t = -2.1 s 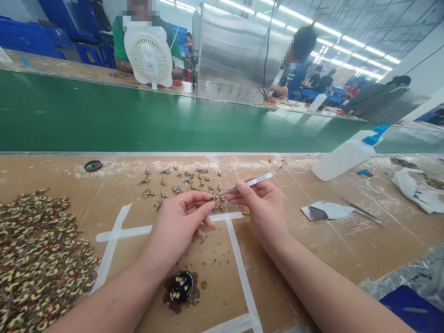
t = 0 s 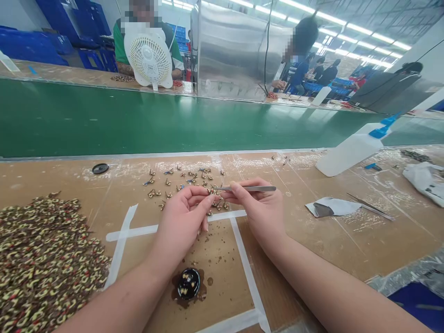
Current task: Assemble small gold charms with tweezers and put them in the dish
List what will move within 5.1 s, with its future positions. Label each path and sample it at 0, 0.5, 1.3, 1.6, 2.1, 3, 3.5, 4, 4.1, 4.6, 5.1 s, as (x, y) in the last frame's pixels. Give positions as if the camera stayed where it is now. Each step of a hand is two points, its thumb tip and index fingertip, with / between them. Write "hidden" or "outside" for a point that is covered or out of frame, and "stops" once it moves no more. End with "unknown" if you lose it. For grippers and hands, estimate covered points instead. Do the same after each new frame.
metal tweezers: (246, 189) (248, 188) (246, 187) (247, 188) (246, 189) (309, 205) (338, 212) (259, 229) (259, 229) (257, 223) (246, 226)
camouflage and white cloth scrap: (333, 207) (333, 207) (333, 207) (333, 207) (333, 207) (333, 207) (305, 225) (246, 261) (247, 261) (239, 248) (237, 253)
small gold and brown charm: (213, 191) (213, 192) (214, 192) (213, 192) (212, 190) (209, 201) (214, 201) (223, 219) (225, 220) hidden hidden
left hand: (216, 193)/(209, 198) (217, 194)/(210, 197) (218, 195)/(210, 197) (219, 194)/(210, 197) (219, 193)/(209, 195) (213, 201)/(214, 211) (217, 199)/(216, 213) (228, 222)/(220, 235) (229, 222)/(220, 234) (230, 225)/(212, 240) (232, 225)/(209, 239)
right hand: (230, 182)/(234, 188) (234, 182)/(238, 189) (232, 181)/(236, 188) (231, 183)/(236, 189) (232, 184)/(237, 190) (293, 170)/(282, 174) (326, 207)/(322, 211) (240, 231)/(238, 227) (241, 230)/(237, 226) (243, 224)/(238, 207) (241, 233)/(235, 218)

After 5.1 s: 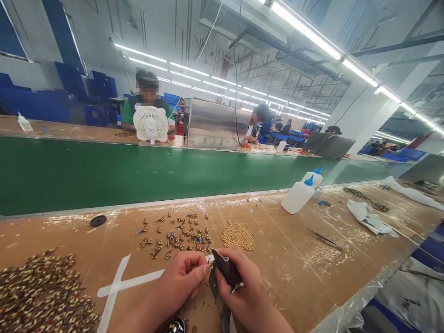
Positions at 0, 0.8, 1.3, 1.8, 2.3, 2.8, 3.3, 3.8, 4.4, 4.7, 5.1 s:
metal tweezers: (225, 264) (289, 233) (259, 225) (224, 217) (217, 218) (203, 243) (199, 248) (229, 209) (232, 208) (229, 208) (218, 227)
camouflage and white cloth scrap: (220, 291) (297, 264) (303, 259) stops
small gold and brown charm: hidden hidden hidden hidden hidden hidden hidden (182, 226) (192, 234) (184, 233) (195, 241)
left hand: (215, 264)/(198, 281) (210, 256)/(199, 274) (201, 245)/(194, 264) (168, 222)/(163, 234) (93, 303)/(96, 304) outside (90, 301)/(77, 315) (185, 224)/(182, 230) (192, 232)/(189, 234) (186, 230)/(185, 233) (194, 238)/(196, 252)
right hand: (222, 271)/(216, 257) (288, 240)/(282, 227) (223, 206)/(216, 203) (225, 205)/(212, 209) (215, 214)/(202, 219) (192, 246)/(194, 254) (190, 250)/(208, 260) (223, 207)/(221, 216) (226, 207)/(234, 218) (224, 206)/(225, 218) (216, 226)/(209, 234)

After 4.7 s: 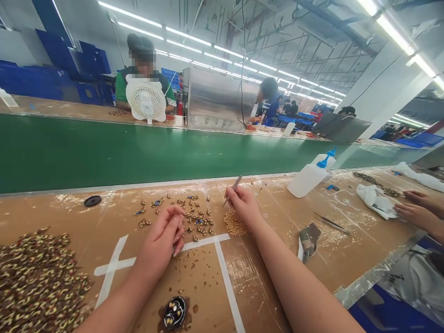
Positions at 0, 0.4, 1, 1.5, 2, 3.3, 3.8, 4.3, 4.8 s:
metal tweezers: (232, 191) (220, 209) (222, 207) (223, 209) (223, 211) (226, 206) (217, 219) (206, 235) (197, 267)
small gold and brown charm: (182, 216) (194, 223) (195, 223) (195, 224) (192, 224) hidden hidden hidden (196, 217)
left hand: (185, 212)/(184, 215) (193, 221)/(196, 234) (196, 220)/(194, 239) (199, 221)/(194, 240) (196, 219)/(191, 236) (190, 216)/(193, 213) unknown
right hand: (226, 188)/(227, 201) (217, 209)/(210, 217) (219, 206)/(210, 216) (220, 207)/(210, 216) (218, 210)/(209, 225) (214, 206)/(205, 222) unknown

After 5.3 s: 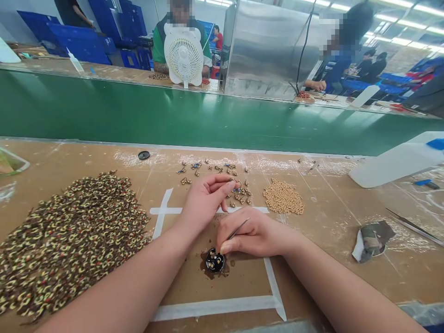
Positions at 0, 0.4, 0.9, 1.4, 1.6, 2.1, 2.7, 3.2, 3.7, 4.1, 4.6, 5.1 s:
metal tweezers: (232, 235) (230, 235) (254, 188) (259, 177) (270, 172) (264, 172) (264, 171) (244, 196) (243, 197) (271, 171) (266, 172) (264, 172)
small gold and brown charm: (236, 182) (236, 182) (236, 185) (236, 186) (239, 186) (235, 184) (237, 182) (223, 171) (221, 172) (233, 182) (236, 185) (237, 185)
left hand: (235, 182)/(233, 182) (236, 183)/(234, 182) (238, 183)/(237, 183) (239, 185)/(236, 186) (242, 188)/(237, 188) (238, 183)/(233, 184) (237, 181)/(234, 187) (226, 169)/(220, 171) (228, 169)/(220, 172) (238, 182)/(229, 183) (242, 183)/(229, 183) (243, 184)/(230, 184)
right hand: (219, 255)/(220, 258) (216, 252)/(220, 259) (257, 176)/(247, 192) (267, 164)/(256, 178) (268, 164)/(257, 177) (269, 160)/(260, 174) (269, 159)/(261, 174) (232, 198)/(241, 215) (231, 199)/(240, 216) (266, 163)/(255, 176) (259, 163)/(250, 176) (258, 164)/(250, 177)

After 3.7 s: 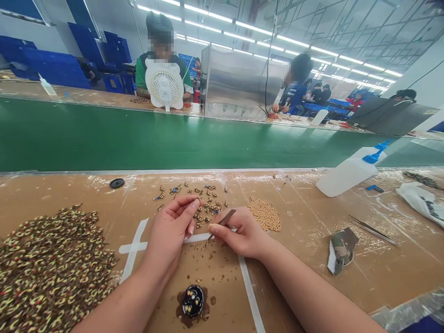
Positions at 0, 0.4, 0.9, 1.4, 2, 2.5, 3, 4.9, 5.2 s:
metal tweezers: (222, 224) (246, 195) (242, 196) (240, 196) (240, 197) (241, 197) (239, 194) (250, 183) (248, 185)
small gold and brown charm: (199, 200) (212, 208) (216, 210) (216, 211) (215, 212) (217, 212) hidden hidden hidden
left hand: (204, 198)/(199, 199) (216, 208)/(209, 208) (220, 209)/(209, 208) (221, 210)/(210, 209) (219, 211)/(203, 208) (218, 211)/(199, 212) (198, 194)/(200, 200) (162, 221)/(151, 226) (215, 207)/(209, 206)
right hand: (209, 228)/(220, 244) (240, 188)/(233, 201) (234, 188)/(229, 200) (233, 190)/(228, 202) (230, 190)/(227, 206) (231, 191)/(228, 207) (227, 190)/(229, 204) (243, 183)/(254, 196) (241, 185)/(254, 197)

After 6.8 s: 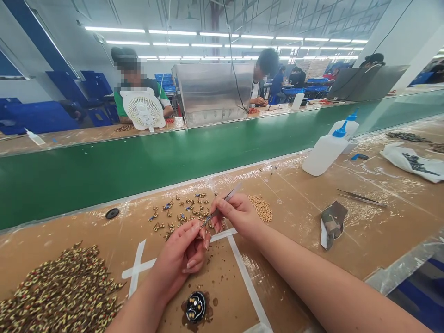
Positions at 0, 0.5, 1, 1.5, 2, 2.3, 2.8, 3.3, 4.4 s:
metal tweezers: (221, 204) (220, 206) (223, 206) (232, 220) (230, 218) (227, 208) (224, 206) (206, 265) (205, 268)
left hand: (201, 224)/(202, 239) (201, 224)/(204, 238) (201, 222)/(200, 238) (199, 221)/(202, 233) (200, 221)/(203, 233) (198, 221)/(202, 234) (201, 222)/(205, 234) (188, 218)/(173, 235) (189, 212)/(189, 218)
right hand: (216, 202)/(212, 214) (216, 202)/(212, 215) (212, 206)/(210, 217) (212, 230)/(206, 230) (212, 223)/(205, 229) (214, 209)/(210, 221) (214, 204)/(212, 218) (191, 292)/(209, 296) (190, 289)/(197, 300)

